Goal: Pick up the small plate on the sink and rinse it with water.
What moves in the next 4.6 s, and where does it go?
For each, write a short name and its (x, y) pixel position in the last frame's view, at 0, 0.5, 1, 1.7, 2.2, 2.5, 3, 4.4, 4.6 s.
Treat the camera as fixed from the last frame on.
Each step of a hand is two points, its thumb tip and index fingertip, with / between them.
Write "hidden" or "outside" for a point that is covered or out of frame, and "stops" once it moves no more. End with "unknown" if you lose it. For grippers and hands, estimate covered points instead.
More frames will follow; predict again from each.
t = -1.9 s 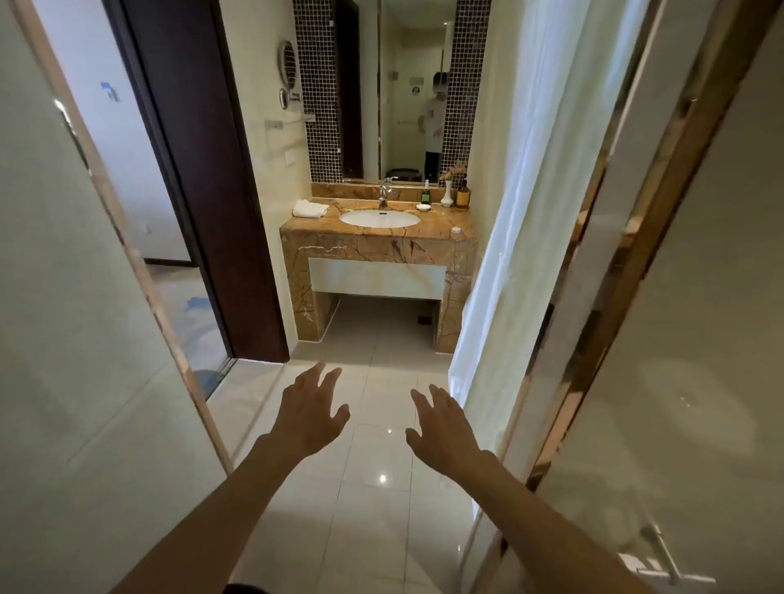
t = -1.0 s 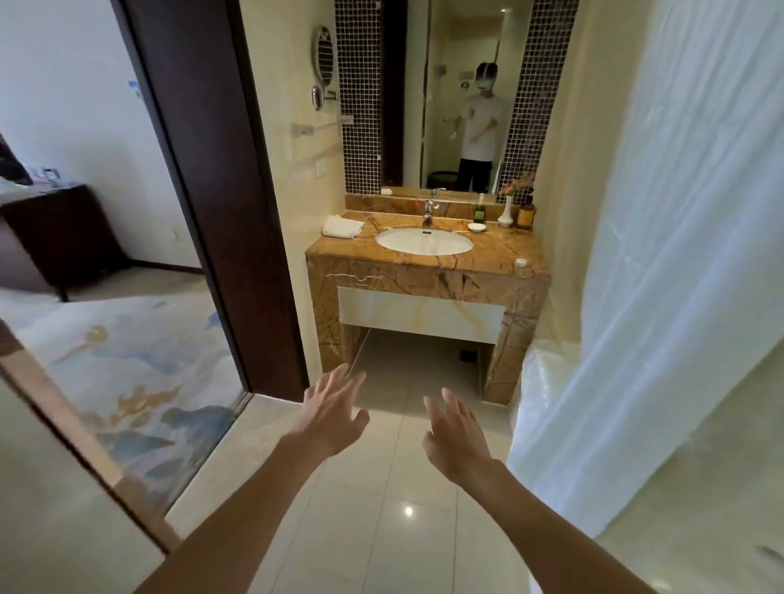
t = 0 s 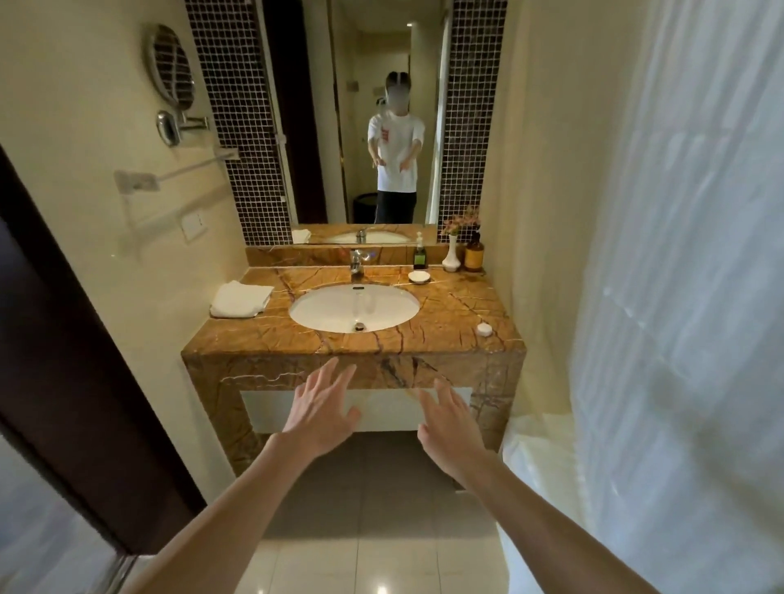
small white plate: (419, 277) (419, 277) (419, 277) (419, 277) (419, 277) (419, 277) (418, 277) (370, 288) (366, 291)
left hand: (359, 405)/(351, 360) (377, 318)/(372, 296) (391, 279)/(387, 265) (416, 264)/(412, 254) (412, 272)/(413, 276) (416, 280)/(417, 283) (413, 284)/(414, 288) (371, 300)/(372, 298) (359, 298)/(360, 299)
right hand: (423, 419)/(418, 383) (410, 339)/(410, 316) (418, 292)/(417, 278) (430, 270)/(428, 265) (432, 270)/(429, 270) (431, 268)/(430, 271) (426, 273)/(427, 276) (375, 282)/(378, 281) (377, 290)/(377, 287)

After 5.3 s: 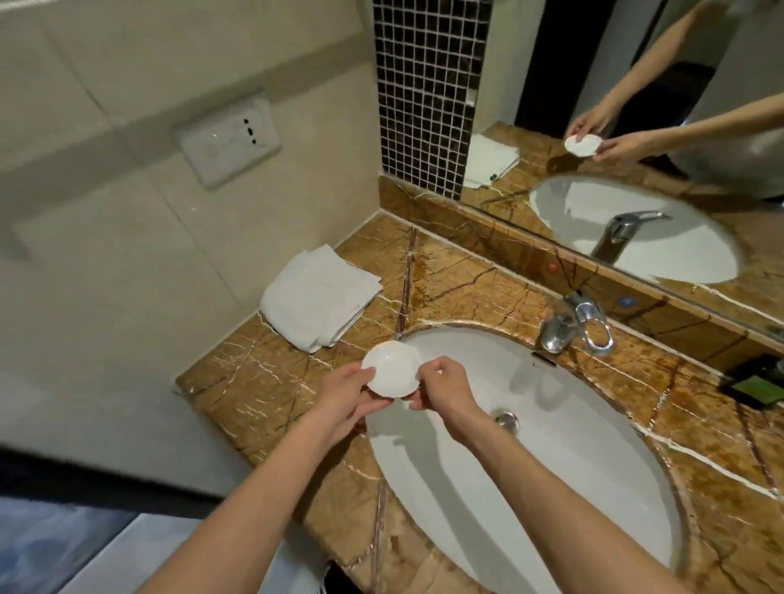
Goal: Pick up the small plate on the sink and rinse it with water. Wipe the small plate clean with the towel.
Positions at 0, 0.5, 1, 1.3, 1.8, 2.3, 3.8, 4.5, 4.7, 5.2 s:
small white plate: (393, 369) (307, 319) (280, 307) (282, 302) (290, 305) (290, 309) (292, 310) (299, 304) (311, 296) (315, 299)
white towel: (318, 296) (318, 296) (318, 296) (317, 302) (319, 291) (312, 297) (313, 296) (335, 295) (340, 299) (340, 301)
left hand: (376, 372)/(374, 367) (293, 324)/(299, 320) (269, 312)/(275, 309) (271, 309)/(274, 307) (288, 308)/(283, 301) (280, 307)/(276, 304) (280, 312)/(286, 306) (285, 308)/(289, 305) (296, 301)/(293, 300) (312, 329)/(311, 311)
right hand: (422, 375)/(422, 374) (334, 315)/(329, 320) (326, 303)/(362, 273) (333, 291)/(339, 289) (294, 301)/(293, 287) (309, 312)/(296, 303) (319, 319)/(306, 307) (342, 293)/(343, 289) (347, 297)/(352, 294) (357, 302)/(358, 295)

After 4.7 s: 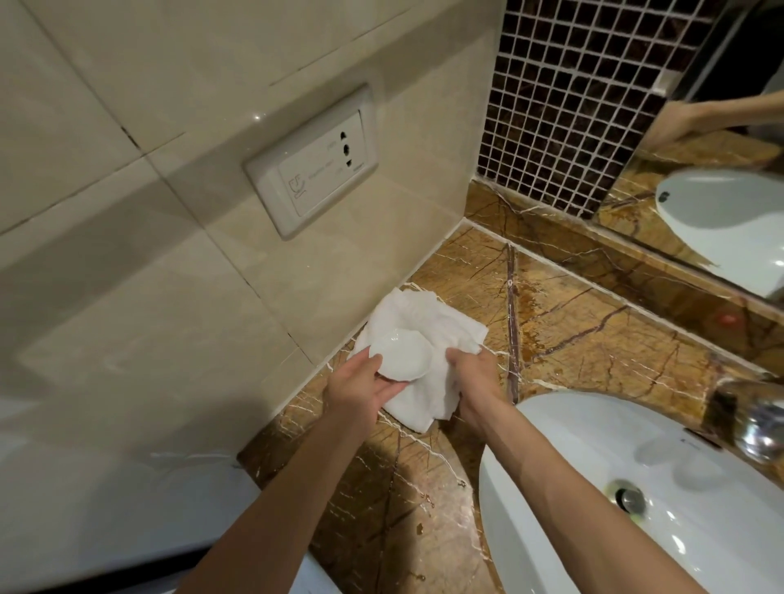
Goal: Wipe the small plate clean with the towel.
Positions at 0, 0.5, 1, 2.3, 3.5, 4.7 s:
small white plate: (401, 354) (405, 358) (396, 351) (394, 347) (398, 332) (418, 357)
white towel: (426, 345) (429, 347) (429, 342) (432, 338) (429, 327) (435, 332)
left hand: (384, 363)/(375, 354) (402, 396)/(401, 372) (395, 347)/(383, 371) (383, 342)/(392, 341) (393, 343)/(400, 358) (406, 366)/(409, 353)
right hand: (447, 355)/(449, 347) (459, 360)/(461, 352) (452, 339)/(452, 336) (432, 352)/(431, 351) (423, 346)/(415, 343) (449, 370)/(427, 360)

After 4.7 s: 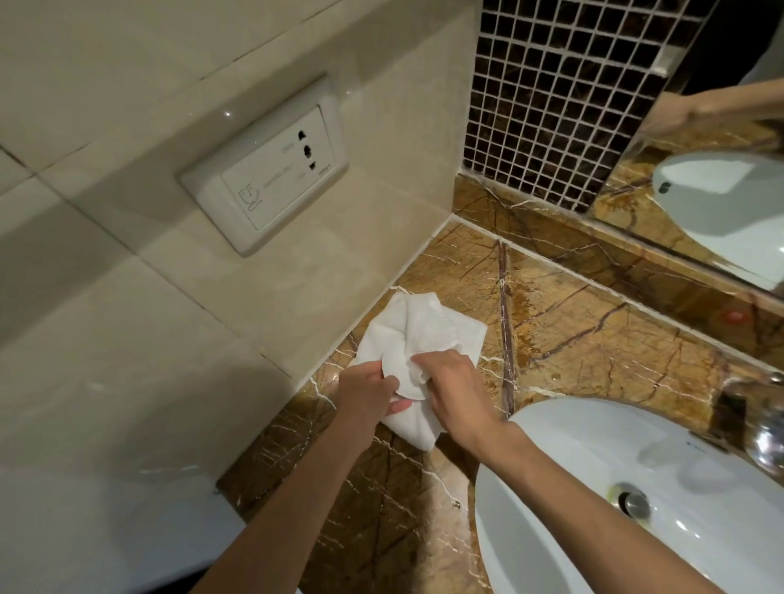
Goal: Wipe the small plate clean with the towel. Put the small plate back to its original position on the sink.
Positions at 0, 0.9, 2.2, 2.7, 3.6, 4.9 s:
small white plate: (405, 370) (402, 374) (556, 388) (721, 516) outside outside
left hand: (393, 381)/(396, 366) (400, 377)/(407, 370) (525, 400)/(527, 375) (679, 510)/(691, 478) outside outside
right hand: (440, 383)/(416, 373) (430, 388)/(408, 374) (605, 378)/(602, 360) (764, 547)/(767, 519) outside outside

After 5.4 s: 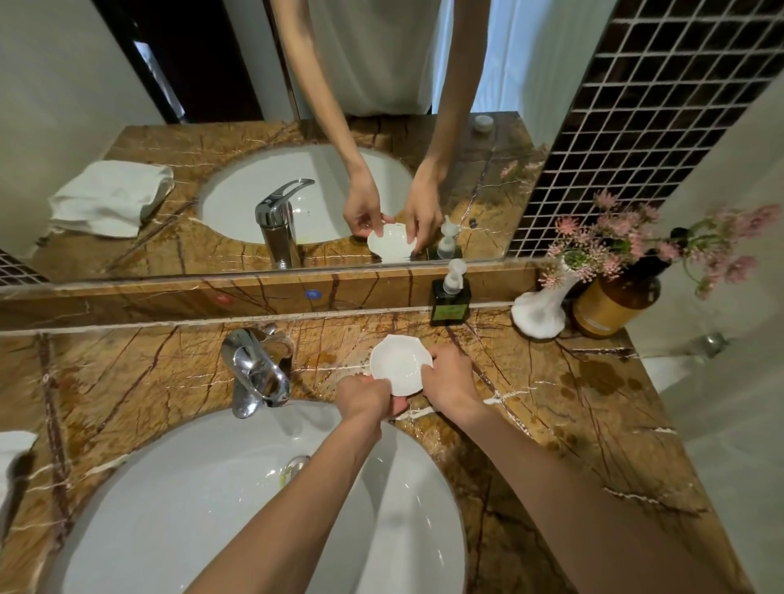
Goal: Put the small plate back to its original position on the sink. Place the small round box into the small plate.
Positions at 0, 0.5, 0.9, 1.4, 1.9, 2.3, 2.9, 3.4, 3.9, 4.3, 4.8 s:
small round white box: hidden hidden hidden hidden hidden outside outside outside outside outside (505, 531)
small round white box: hidden hidden hidden hidden hidden hidden hidden outside outside outside (441, 539)
left hand: (384, 391)/(382, 386) (389, 389)/(384, 390) (390, 379)/(393, 398) (421, 465)/(409, 429) outside outside outside outside outside outside (441, 554)/(425, 507)
right hand: (432, 364)/(425, 351) (429, 356)/(421, 341) (418, 362)/(428, 344) (438, 451)/(448, 418) outside outside outside outside outside outside (493, 542)/(495, 496)

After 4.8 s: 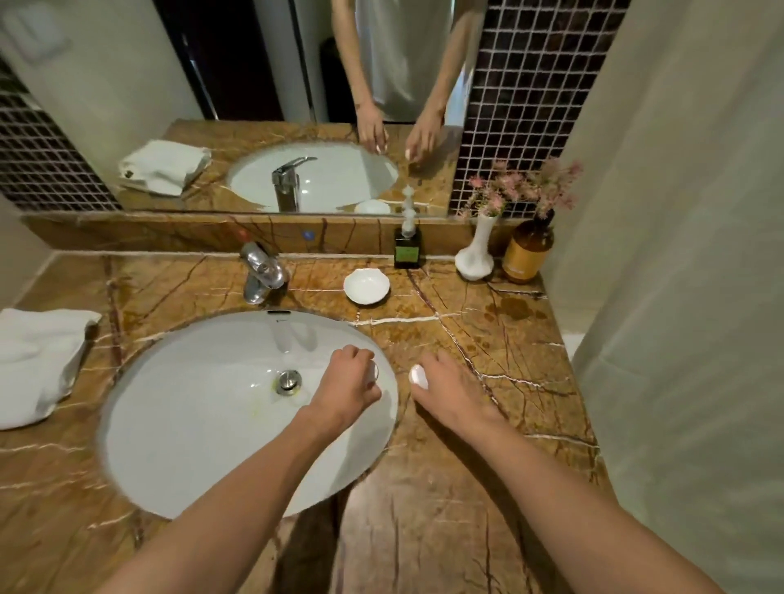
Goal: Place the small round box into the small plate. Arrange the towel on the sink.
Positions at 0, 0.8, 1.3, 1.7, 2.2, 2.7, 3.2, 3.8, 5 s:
small round white box: (419, 376) (361, 284) (371, 280) (381, 283) (374, 287) (375, 287) (376, 284) (365, 289) (365, 289)
small round white box: (374, 371) (343, 297) (359, 286) (375, 285) (368, 285) stops
left hand: (374, 386)/(369, 362) (346, 305)/(344, 292) (361, 292)/(354, 273) (373, 292)/(370, 273) (368, 296)/(361, 281) (367, 294)/(359, 288) (365, 292)/(363, 281) (353, 325)/(352, 302) (121, 519)/(96, 470)
right hand: (410, 381)/(417, 359) (362, 288)/(362, 273) (375, 278)/(368, 269) (391, 283)/(384, 274) (372, 284)/(379, 283) (374, 283)/(380, 286) (375, 283)/(382, 276) (379, 321)/(385, 293) (180, 512)/(181, 453)

